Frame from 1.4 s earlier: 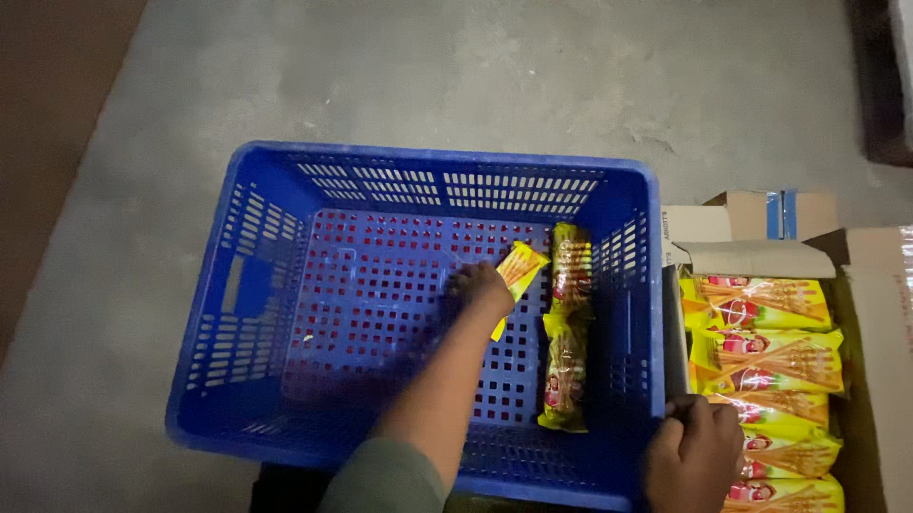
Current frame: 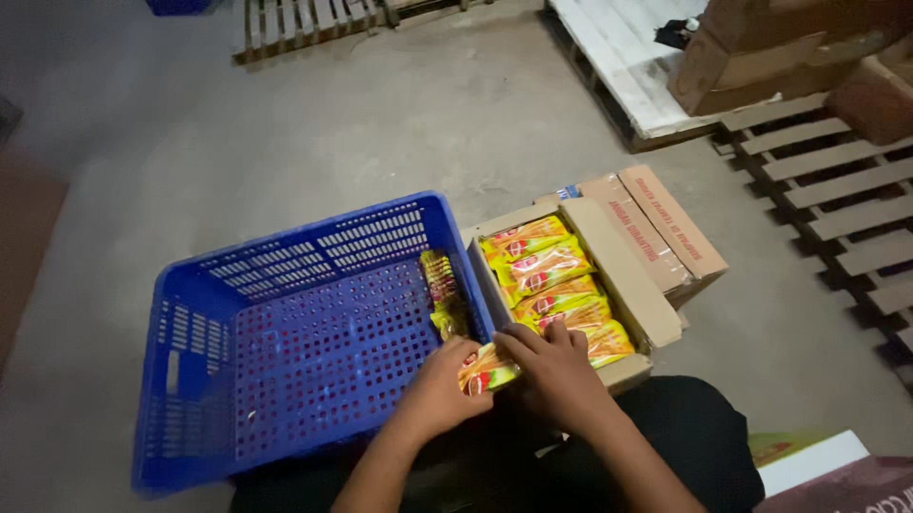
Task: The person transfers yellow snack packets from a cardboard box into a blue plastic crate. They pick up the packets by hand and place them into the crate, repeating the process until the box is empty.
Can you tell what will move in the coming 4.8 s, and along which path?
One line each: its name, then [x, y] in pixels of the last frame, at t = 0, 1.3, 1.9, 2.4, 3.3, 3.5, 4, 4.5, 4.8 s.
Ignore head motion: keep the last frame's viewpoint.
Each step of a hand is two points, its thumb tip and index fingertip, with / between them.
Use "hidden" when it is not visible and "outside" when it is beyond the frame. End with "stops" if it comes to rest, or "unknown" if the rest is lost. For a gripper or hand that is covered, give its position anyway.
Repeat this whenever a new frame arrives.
yellow snack packet: [492, 368] [562, 298] [562, 293] [573, 297] [566, 293] stops
yellow snack packet: [451, 322] [451, 322] [451, 322] [451, 322] [451, 322] [451, 322] [462, 349] stops
left hand: [491, 403]/[487, 366] [525, 392]/[524, 354] [526, 394]/[523, 354] [528, 391]/[524, 354] [460, 343]/[463, 343] [433, 337]/[438, 341] [473, 356]/[453, 360] [447, 376]/[446, 364] [482, 368]/[444, 352]
right hand: [514, 394]/[496, 344] [526, 318]/[584, 286] [519, 325]/[581, 281] [521, 292]/[545, 253] [533, 364]/[532, 356] [523, 361]/[532, 356] [530, 367]/[524, 365] stops

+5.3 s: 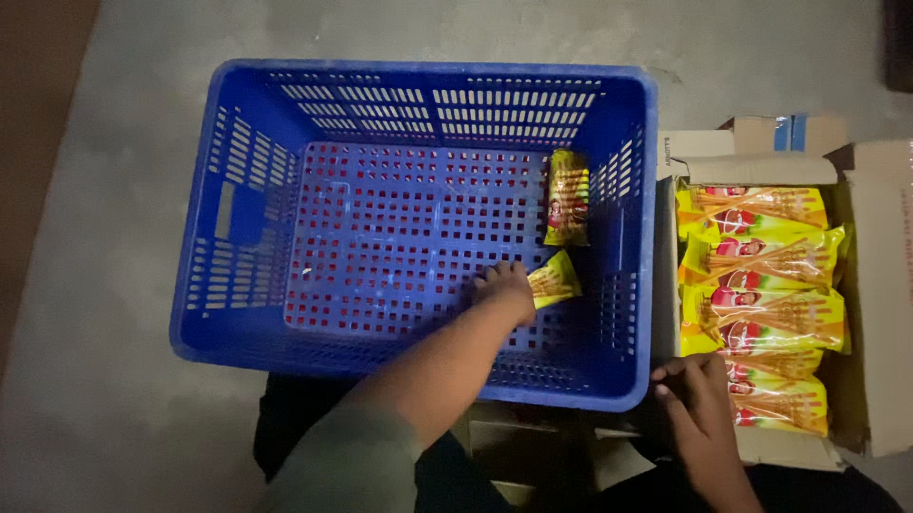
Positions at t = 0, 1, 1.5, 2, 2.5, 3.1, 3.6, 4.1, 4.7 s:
yellow snack packet: [542, 285] [566, 347] [660, 489] [807, 434] [768, 386] [771, 370] [757, 355] [748, 367] [752, 365]
left hand: [529, 325]/[519, 276] [524, 401]/[519, 362] outside/[656, 485] [639, 459]/[667, 413] [644, 471]/[679, 414] [650, 475]/[682, 416] [650, 476]/[681, 417] [643, 478]/[678, 421] [576, 330]/[583, 326]
right hand: [663, 397]/[656, 385] [661, 427]/[685, 400] outside/[705, 508] [823, 489]/[864, 474] [785, 436]/[808, 405] [702, 388]/[835, 394] [687, 373]/[816, 377] [778, 418]/[834, 396] [800, 425]/[810, 410]

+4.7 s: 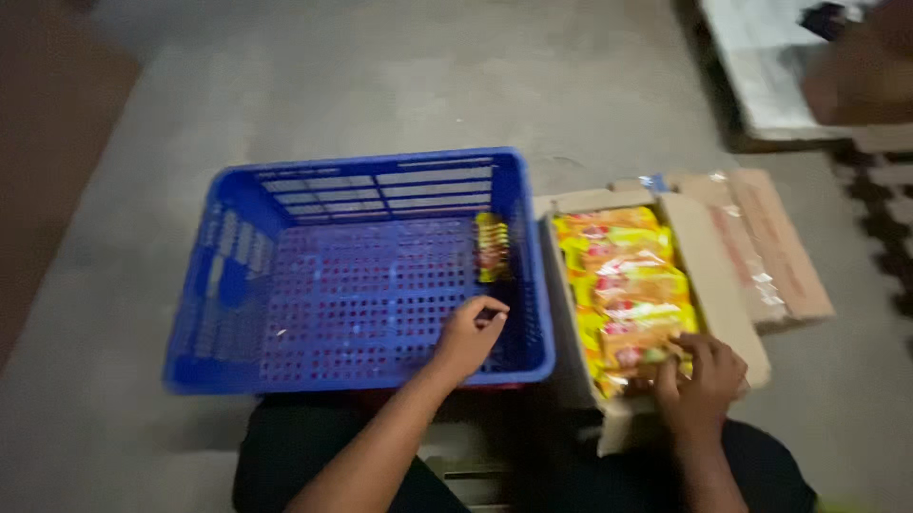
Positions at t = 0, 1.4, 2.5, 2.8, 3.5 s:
yellow snack packet: [492, 248] [490, 247] [561, 404] [645, 379] [650, 372]
left hand: [502, 321]/[508, 319] [494, 272]/[475, 260] [538, 445]/[571, 403] [584, 431]/[590, 381] [601, 450]/[627, 395]
right hand: [677, 366]/[676, 350] [653, 363]/[654, 353] [611, 454]/[590, 392] [693, 417]/[678, 377] [636, 400]/[700, 366]

